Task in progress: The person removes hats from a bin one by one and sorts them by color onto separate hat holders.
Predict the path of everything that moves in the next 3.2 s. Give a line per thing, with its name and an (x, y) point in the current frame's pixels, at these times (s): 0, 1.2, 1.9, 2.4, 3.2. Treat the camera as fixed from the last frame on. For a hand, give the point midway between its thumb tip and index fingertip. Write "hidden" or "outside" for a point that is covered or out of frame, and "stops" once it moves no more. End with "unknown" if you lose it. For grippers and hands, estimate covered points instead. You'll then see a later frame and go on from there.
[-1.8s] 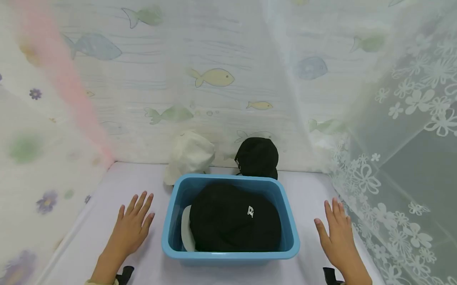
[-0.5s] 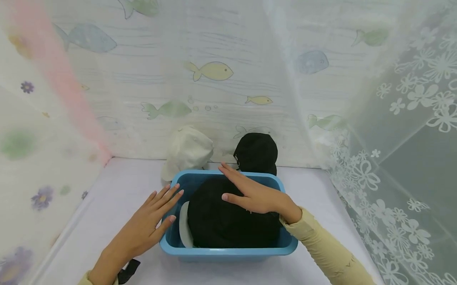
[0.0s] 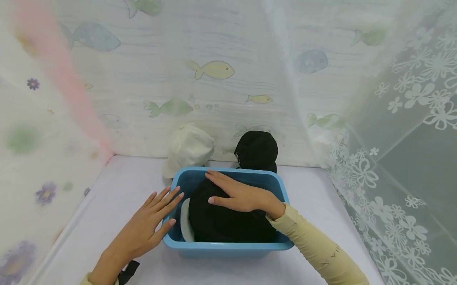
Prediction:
black cap with small white logo: (231, 215) (229, 214) (228, 214) (228, 209) (233, 191)
right hand: (206, 187) (204, 195) (210, 194) (219, 187) (239, 165)

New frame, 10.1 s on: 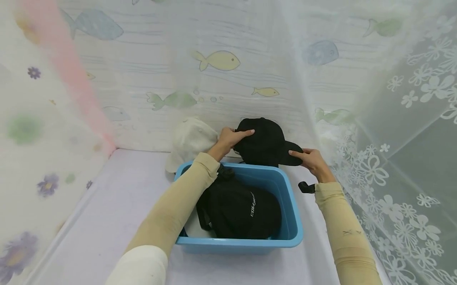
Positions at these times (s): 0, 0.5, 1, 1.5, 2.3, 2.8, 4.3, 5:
black cap with small white logo: (264, 142) (261, 145) (261, 146) (261, 146) (256, 145) stops
left hand: (243, 132) (240, 135) (243, 139) (238, 137) (238, 130) (217, 156) (181, 201) (182, 202)
right hand: (291, 151) (286, 157) (284, 160) (286, 159) (288, 151) (250, 172) (210, 196) (215, 196)

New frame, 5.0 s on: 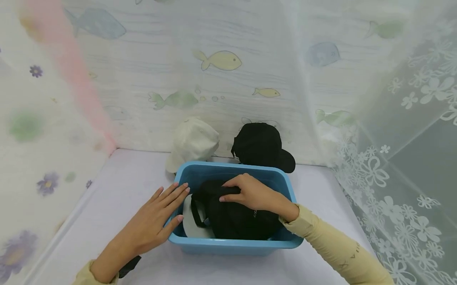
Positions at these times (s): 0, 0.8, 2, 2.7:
black cap with white lettering: (236, 212) (234, 207) (239, 187) (265, 148)
right hand: (217, 197) (231, 190) (245, 173) (278, 132)

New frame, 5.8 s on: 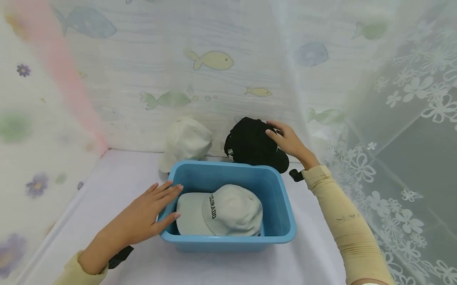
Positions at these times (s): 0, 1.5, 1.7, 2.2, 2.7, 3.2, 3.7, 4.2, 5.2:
left hand: (180, 201) (226, 125) (226, 126) (226, 127) (229, 126) (235, 126) (235, 135) (235, 140) (228, 136)
right hand: (265, 126) (286, 157) (287, 157) (284, 159) (284, 154) (280, 150) (279, 150) (278, 154) (288, 156)

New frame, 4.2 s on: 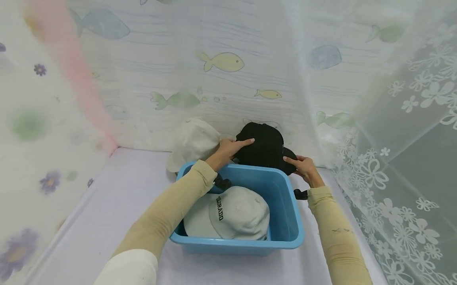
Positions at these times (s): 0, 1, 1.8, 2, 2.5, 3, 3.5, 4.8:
left hand: (243, 142) (236, 138) (240, 155) (240, 164) (252, 178) (261, 191) (260, 203) (255, 201)
right hand: (286, 157) (297, 159) (278, 174) (271, 192) (275, 223) (276, 225) (275, 226) (279, 227)

